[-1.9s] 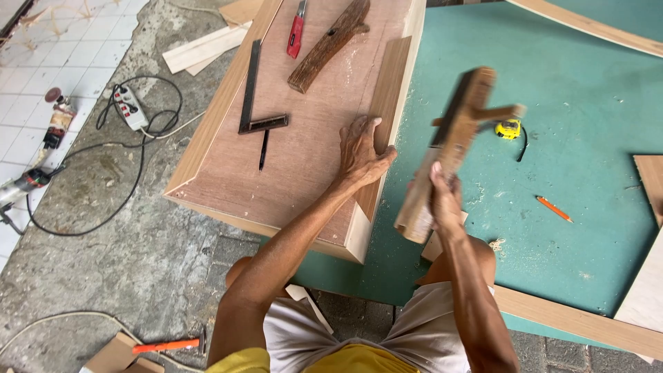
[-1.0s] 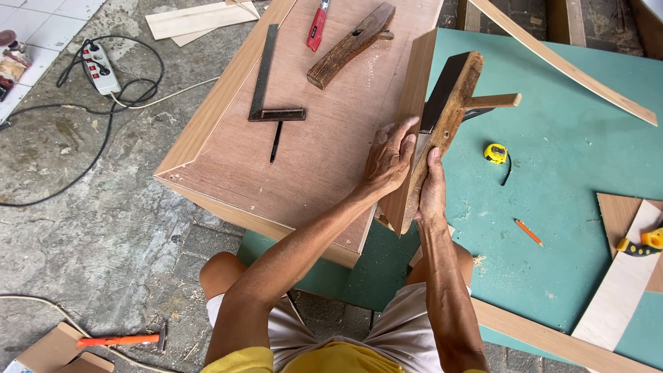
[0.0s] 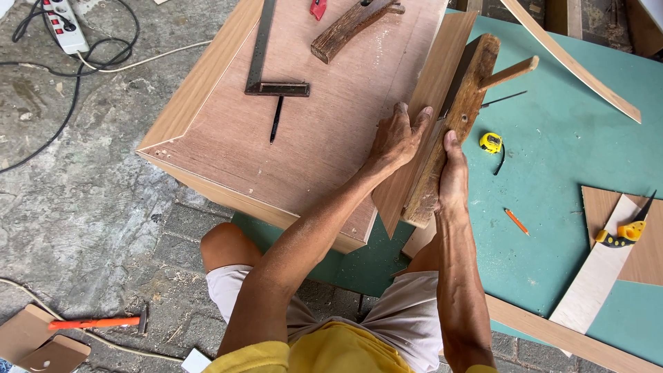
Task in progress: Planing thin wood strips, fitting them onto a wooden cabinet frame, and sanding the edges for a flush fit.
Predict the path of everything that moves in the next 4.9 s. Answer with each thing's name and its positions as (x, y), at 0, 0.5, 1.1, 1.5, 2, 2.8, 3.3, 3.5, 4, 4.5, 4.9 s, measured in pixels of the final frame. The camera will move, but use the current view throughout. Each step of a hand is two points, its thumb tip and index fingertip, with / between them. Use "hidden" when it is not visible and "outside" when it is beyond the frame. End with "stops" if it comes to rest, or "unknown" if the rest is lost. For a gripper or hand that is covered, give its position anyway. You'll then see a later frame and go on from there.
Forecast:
long wooden hand plane with cross handle: (452, 131) (439, 148) (431, 163) (422, 199) (428, 212) (497, 224) (487, 212) (486, 213) (483, 206) (473, 189) (464, 203)
thin wood veneer strip with mitered end: (425, 122) (421, 117) (415, 120) (412, 124) (421, 119) (467, 239) (443, 243) (435, 256) (421, 265) (404, 269) (402, 268)
left hand: (430, 109)/(407, 113) (425, 105)/(405, 110) (421, 102)/(404, 114) (418, 100)/(400, 107) (424, 106)/(405, 112) (489, 204)/(484, 170) (467, 199)/(467, 168) (457, 206)/(462, 176) (447, 208)/(455, 187) (430, 211)/(435, 191) (428, 213)/(434, 194)
right hand: (450, 127)/(442, 125) (427, 147)/(430, 139) (429, 175)/(407, 165) (418, 210)/(390, 224) (432, 225)/(411, 224) (494, 244)/(486, 235) (486, 225)/(488, 220) (482, 226)/(486, 222) (478, 221)/(487, 222) (463, 198)/(475, 204) (454, 219)/(467, 221)

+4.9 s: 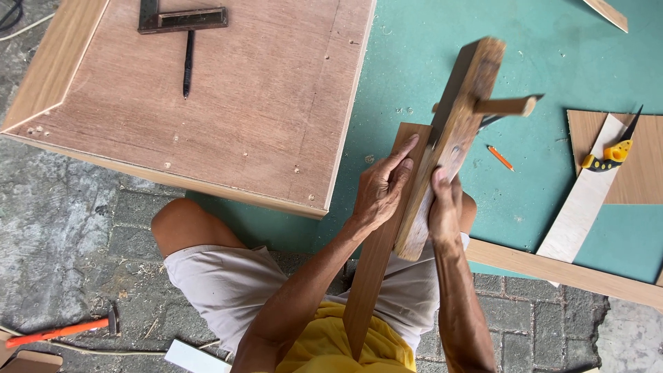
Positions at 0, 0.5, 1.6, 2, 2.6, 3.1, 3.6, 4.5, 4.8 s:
long wooden hand plane with cross handle: (450, 147) (429, 195) (416, 229) (436, 185) (415, 216) (429, 210) (426, 207) (432, 181) (415, 202)
thin wood veneer strip with mitered end: (383, 234) (386, 235) (390, 222) (406, 187) (404, 143) (401, 141) (405, 143) (413, 137) (403, 122)
left hand: (407, 166)/(413, 141) (404, 166)/(409, 144) (395, 209)/(384, 185) (408, 187)/(394, 163) (408, 150)/(391, 129) (407, 137)/(388, 122) (403, 133)/(402, 124) (405, 170)/(401, 144) (397, 150)/(394, 127)
right hand: (439, 169)/(454, 169) (419, 207)/(432, 205) (408, 239)/(417, 225) (416, 190)/(430, 184) (394, 215)/(410, 212) (439, 226)/(408, 217) (439, 219)/(402, 205) (428, 190)/(436, 188) (406, 215)/(423, 215)

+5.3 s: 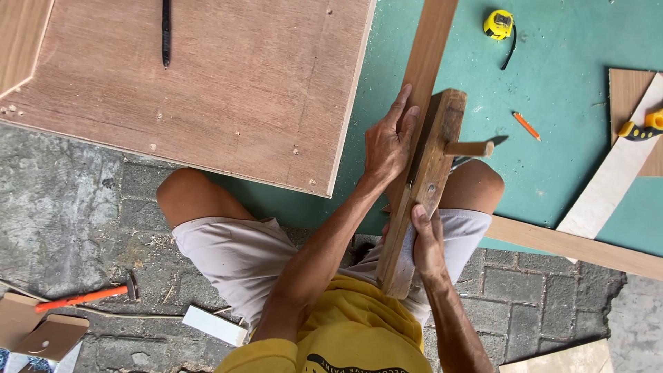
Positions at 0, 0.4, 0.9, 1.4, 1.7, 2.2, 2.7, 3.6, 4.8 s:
long wooden hand plane with cross handle: (424, 191) (427, 187) (419, 206) (418, 207) (418, 208) (449, 210) (458, 205) (445, 176) (532, 215)
thin wood veneer strip with mitered end: (421, 83) (424, 83) (424, 78) (424, 74) (420, 80) (428, 93) (449, 84) (441, 96) (465, 65)
left hand: (414, 112)/(410, 87) (419, 109)/(412, 85) (419, 101)/(409, 76) (420, 96)/(411, 74) (415, 102)/(406, 82) (409, 124)/(426, 119) (414, 127)/(417, 147) (430, 130)/(422, 97) (437, 109)/(448, 121)
right hand: (420, 209)/(405, 200) (426, 206)/(416, 197) (414, 220)/(399, 214) (417, 221)/(407, 215) (418, 220)/(408, 215) (451, 225)/(433, 217) (459, 219)/(435, 216) (427, 194)/(436, 182) (515, 256)/(491, 227)

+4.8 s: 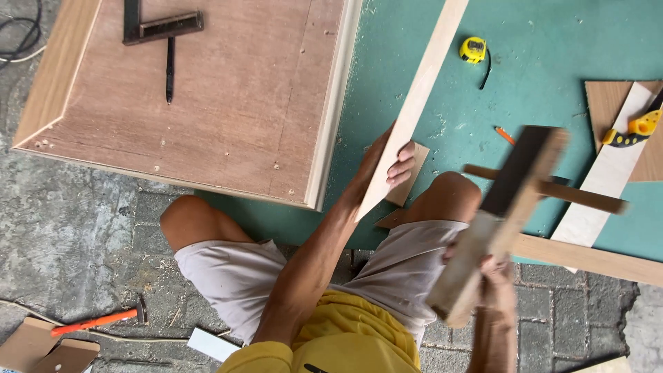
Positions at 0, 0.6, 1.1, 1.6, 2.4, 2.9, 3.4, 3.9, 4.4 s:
long wooden hand plane with cross handle: (497, 223) (493, 194) (492, 172) stops
thin wood veneer strip with mitered end: (418, 93) (449, 87) (485, 124) (301, 212) (181, 159) (107, 169) (98, 166) (98, 170) (89, 158)
left hand: (399, 131)/(410, 141) (414, 144)/(430, 162) (463, 178)/(471, 155) (270, 224)/(283, 203) outside (7, 178)/outside outside outside outside
right hand: (484, 262)/(465, 237) (492, 213)/(487, 201) (501, 184)/(504, 173) unknown

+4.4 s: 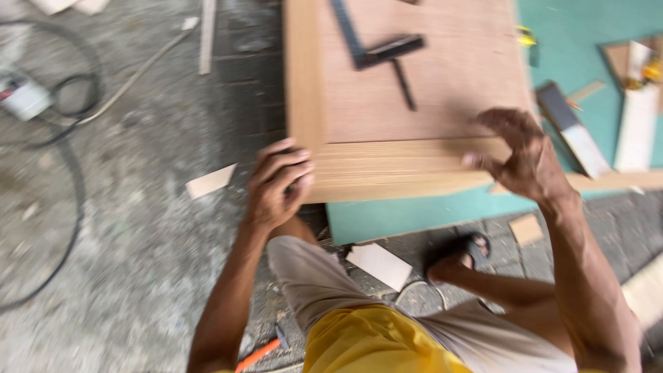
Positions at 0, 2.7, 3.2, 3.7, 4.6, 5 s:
thin wood veneer strip with mitered end: (425, 157) (402, 166) (399, 164) (429, 159) (436, 153) (439, 154)
left hand: (307, 173)/(312, 166) (300, 167)/(281, 153) (305, 169)/(298, 157) (305, 180)/(307, 162) (314, 176)/(319, 161) (354, 180)/(356, 164)

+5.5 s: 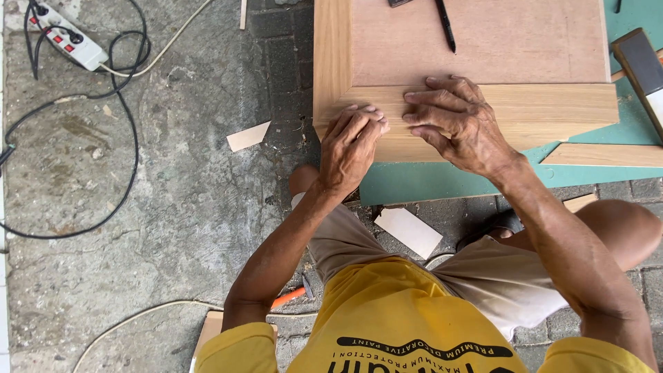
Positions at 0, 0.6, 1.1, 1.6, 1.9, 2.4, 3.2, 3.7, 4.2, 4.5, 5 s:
thin wood veneer strip with mitered end: (477, 107) (478, 110) (476, 111) (474, 111) (476, 110) (478, 108) (482, 110) (470, 105) (478, 110) (464, 107) (460, 105)
left hand: (385, 125)/(386, 123) (375, 122)/(376, 112) (375, 121)/(376, 115) (374, 120)/(377, 113) (378, 125)/(377, 94) (378, 124)/(381, 104) (379, 123)/(385, 105) (376, 124)/(384, 97) (395, 143)/(403, 113) (383, 141)/(386, 116) (327, 125)/(327, 118)
right hand: (411, 131)/(406, 121) (394, 126)/(409, 123) (394, 125)/(404, 122) (400, 126)/(408, 123) (398, 129)/(405, 113) (395, 127)/(398, 106) (559, 123)/(567, 98) (555, 127)/(565, 99) (516, 142)/(527, 110) (438, 154)/(435, 120) (428, 132)/(434, 123)

